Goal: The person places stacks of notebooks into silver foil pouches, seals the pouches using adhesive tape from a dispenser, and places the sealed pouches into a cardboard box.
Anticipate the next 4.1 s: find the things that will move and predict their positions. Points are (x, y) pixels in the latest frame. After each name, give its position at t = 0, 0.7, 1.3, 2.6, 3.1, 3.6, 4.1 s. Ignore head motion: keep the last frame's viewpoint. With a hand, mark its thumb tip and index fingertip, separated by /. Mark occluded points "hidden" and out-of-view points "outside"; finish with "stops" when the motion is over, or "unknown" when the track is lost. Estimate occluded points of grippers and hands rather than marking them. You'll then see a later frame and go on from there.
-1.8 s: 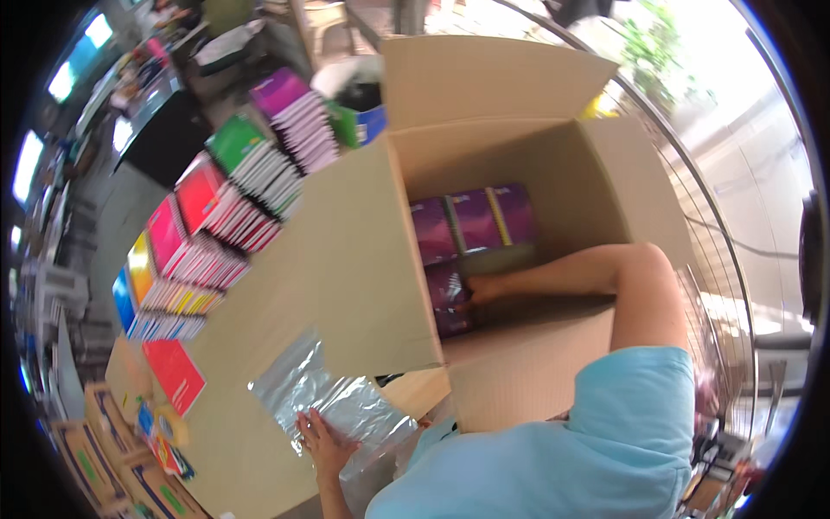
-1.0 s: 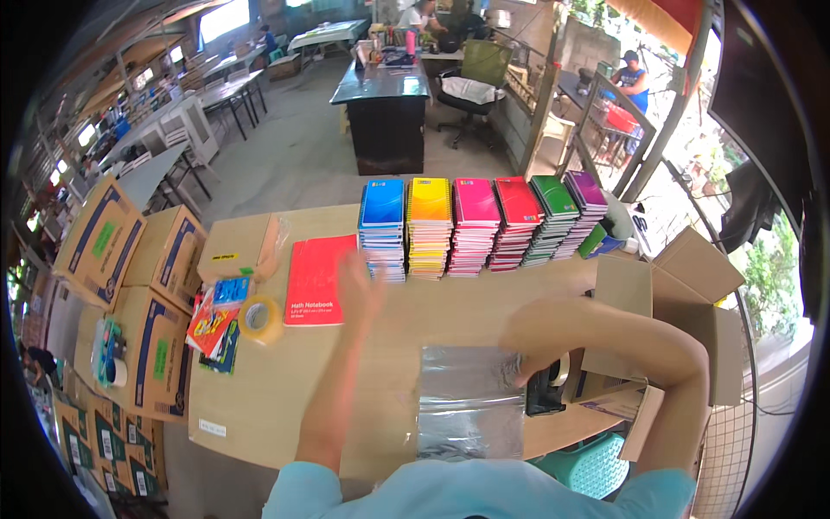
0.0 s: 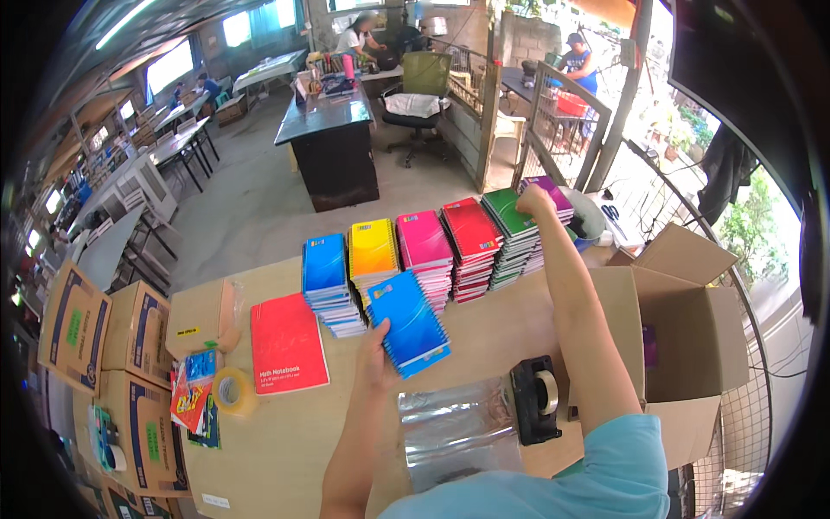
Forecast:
stack of small colored spiral notebooks: (409, 323) (447, 374) (380, 363) (403, 357) (402, 353) (421, 336) (423, 344)
left hand: (383, 316)/(391, 300) (408, 363)/(428, 351) (354, 363)/(370, 350) (382, 361)/(390, 342) (382, 356)/(389, 337) (387, 358)/(393, 331) (406, 340)/(411, 325)
right hand: (524, 203)/(527, 194) (405, 333)/(387, 320) (390, 254)/(359, 253) (409, 268)/(425, 244) (428, 250)/(419, 235) (405, 367)/(389, 336) (476, 245)/(471, 226)

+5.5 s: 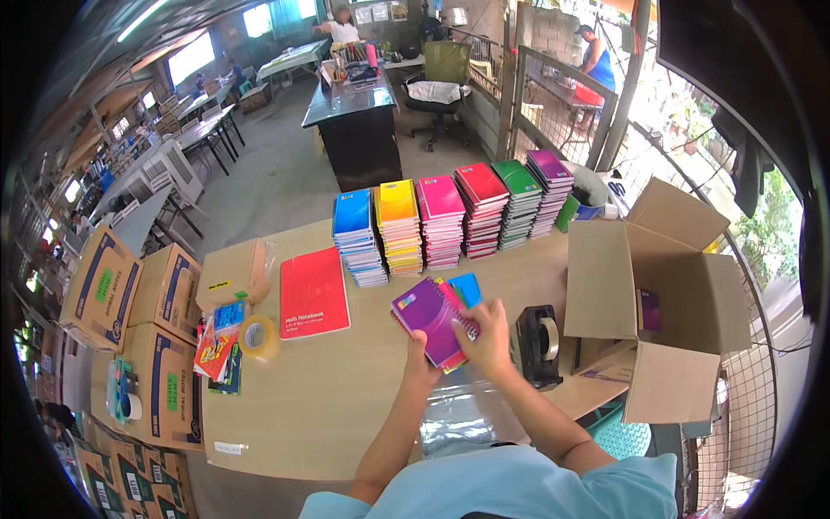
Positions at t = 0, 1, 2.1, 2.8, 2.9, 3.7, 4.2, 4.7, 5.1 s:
stack of small colored spiral notebooks: (437, 319) (490, 402) (471, 377) (465, 378) (469, 377) (483, 386) (466, 388) stops
shiny clear plastic wrapping sheet: (460, 413) (460, 413) (460, 413) (460, 413) (460, 413) (460, 413) (460, 413) (461, 393) (467, 396)
left hand: (430, 331)/(430, 313) (466, 408)/(457, 368) (475, 402)/(453, 359) (468, 414)/(449, 359) (477, 404)/(453, 358) (439, 416)/(409, 370) unknown
right hand: (466, 318)/(476, 312) (510, 418)/(506, 390) (477, 406)/(499, 344) (464, 406)/(483, 352) (464, 398)/(480, 349) (478, 384)/(484, 357) (452, 395)/(456, 372) (506, 386)/(506, 391) (498, 396)/(492, 396)

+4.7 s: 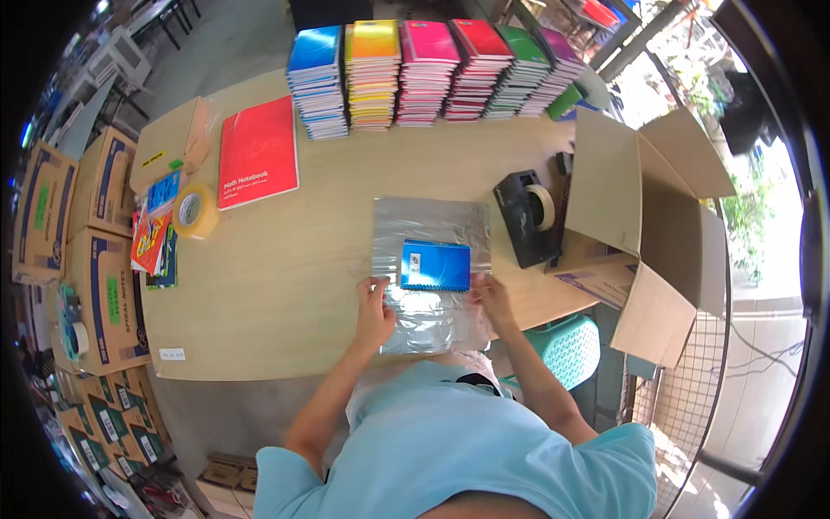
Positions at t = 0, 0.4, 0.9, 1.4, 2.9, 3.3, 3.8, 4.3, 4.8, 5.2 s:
left hand: (390, 311)/(391, 280) (390, 312)/(396, 285) (407, 340)/(405, 333) (411, 332)/(405, 326) (451, 318)/(455, 281) (449, 320)/(453, 280) (447, 318)/(453, 280) (447, 313)/(455, 278) (448, 304)/(452, 270) (444, 299)/(443, 276)
right hand: (478, 272)/(474, 278) (466, 283)/(458, 280) (439, 346)/(444, 332) (440, 330)/(444, 325) (431, 224)/(437, 227) (443, 212)/(445, 205) (446, 217)/(442, 212) (446, 210)/(444, 199) (442, 253)/(434, 244) (438, 269)/(429, 261)

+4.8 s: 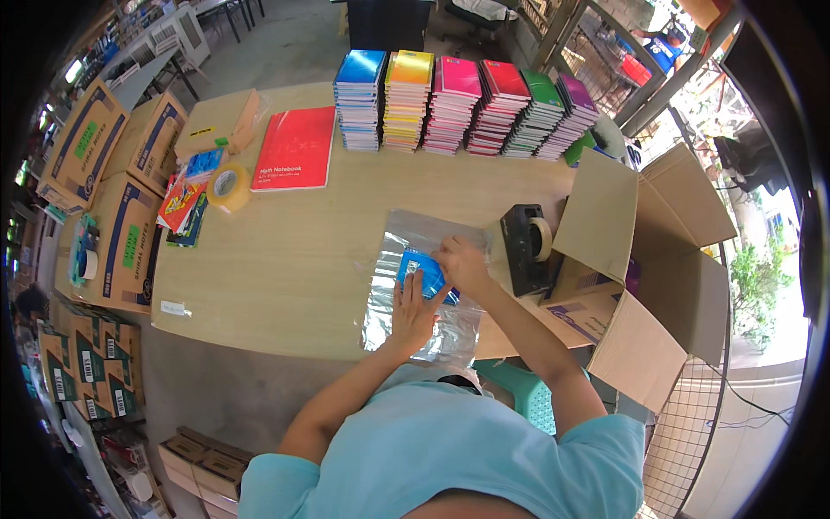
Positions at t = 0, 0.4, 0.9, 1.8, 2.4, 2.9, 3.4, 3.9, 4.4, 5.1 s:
left hand: (439, 315)/(447, 282) (436, 311)/(440, 290) (441, 305)/(433, 272) (412, 303)/(424, 280) (408, 300)/(419, 280) (411, 299)/(424, 279) (409, 297)/(422, 280) (410, 297)/(421, 279) (412, 313)/(403, 292) (413, 314)/(387, 278)
right hand: (441, 266)/(435, 257) (435, 280)/(427, 271) (430, 284)/(427, 279) (436, 305)/(435, 285) (537, 270)/(540, 275) (539, 272)/(541, 282) (503, 305)/(499, 307) (452, 307)/(478, 281) (459, 287)/(474, 261) (456, 311)/(469, 273)

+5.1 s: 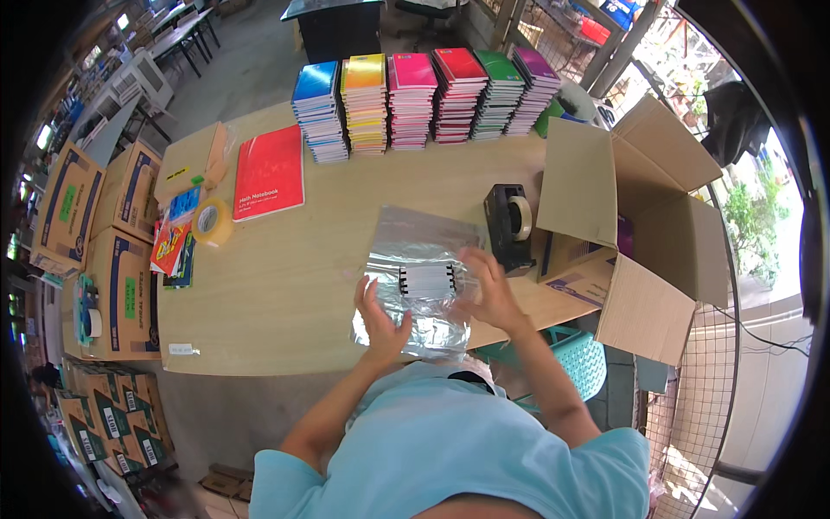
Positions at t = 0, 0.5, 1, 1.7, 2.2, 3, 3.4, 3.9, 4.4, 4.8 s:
stack of small colored spiral notebooks: (427, 280) (421, 279) (424, 269) (427, 264) (423, 262) (421, 271) (424, 274) stops
shiny clear plastic wrapping sheet: (424, 284) (421, 283) (424, 273) (427, 268) (422, 266) (420, 274) (426, 276) stops
left hand: (409, 312)/(376, 281) (386, 300)/(419, 282) (386, 295)/(427, 276) (431, 304)/(429, 283) (427, 284)/(420, 276) (423, 280)/(418, 260) (423, 280)/(422, 277) stops
right hand: (451, 302)/(455, 262) (455, 280)/(457, 275) (445, 275)/(449, 269) (427, 279)/(434, 216) (431, 274)/(440, 216) (439, 275)/(434, 253) (536, 259)/(541, 256) (521, 278)/(519, 281) (526, 276)/(526, 281) (477, 293)/(480, 300)

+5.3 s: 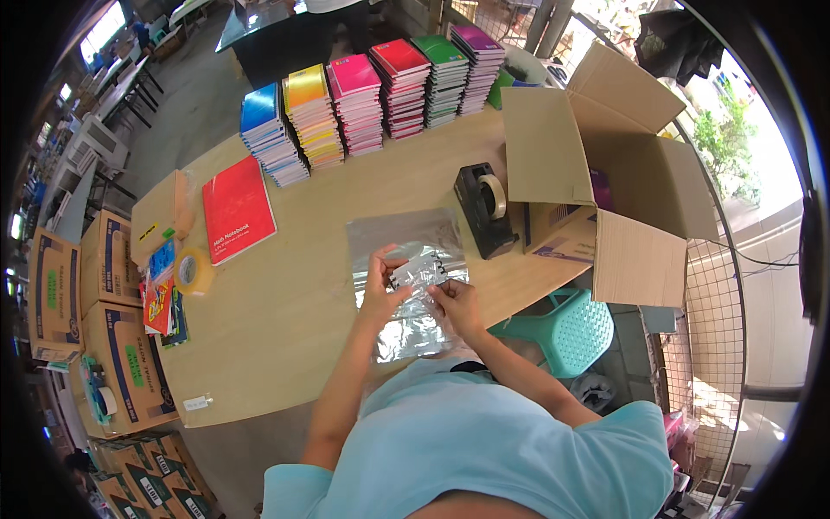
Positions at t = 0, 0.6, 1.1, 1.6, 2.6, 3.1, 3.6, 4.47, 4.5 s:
stack of small colored spiral notebooks: (418, 274) (424, 275) (414, 282) (413, 288) (412, 287) (410, 288) (412, 285) (418, 291) (419, 292)
shiny clear plastic wrapping sheet: (418, 276) (427, 278) (414, 282) (413, 288) (412, 287) (410, 288) (412, 287) (418, 292) (419, 293)
left hand: (413, 287)/(401, 257) (417, 302)/(389, 260) (387, 305)/(395, 263) (423, 314)/(386, 274) (398, 339)/(427, 297) (406, 337)/(428, 309) (422, 311)/(412, 300) (420, 297)/(413, 279) (420, 298)/(415, 280)
right hand: (426, 285)/(436, 303) (422, 306)/(429, 260) (463, 283)/(453, 244) (419, 316)/(425, 259) (448, 284)/(435, 279) (421, 295)/(400, 293) (420, 292)/(411, 240) (429, 300)/(426, 294) (430, 302)/(426, 296)

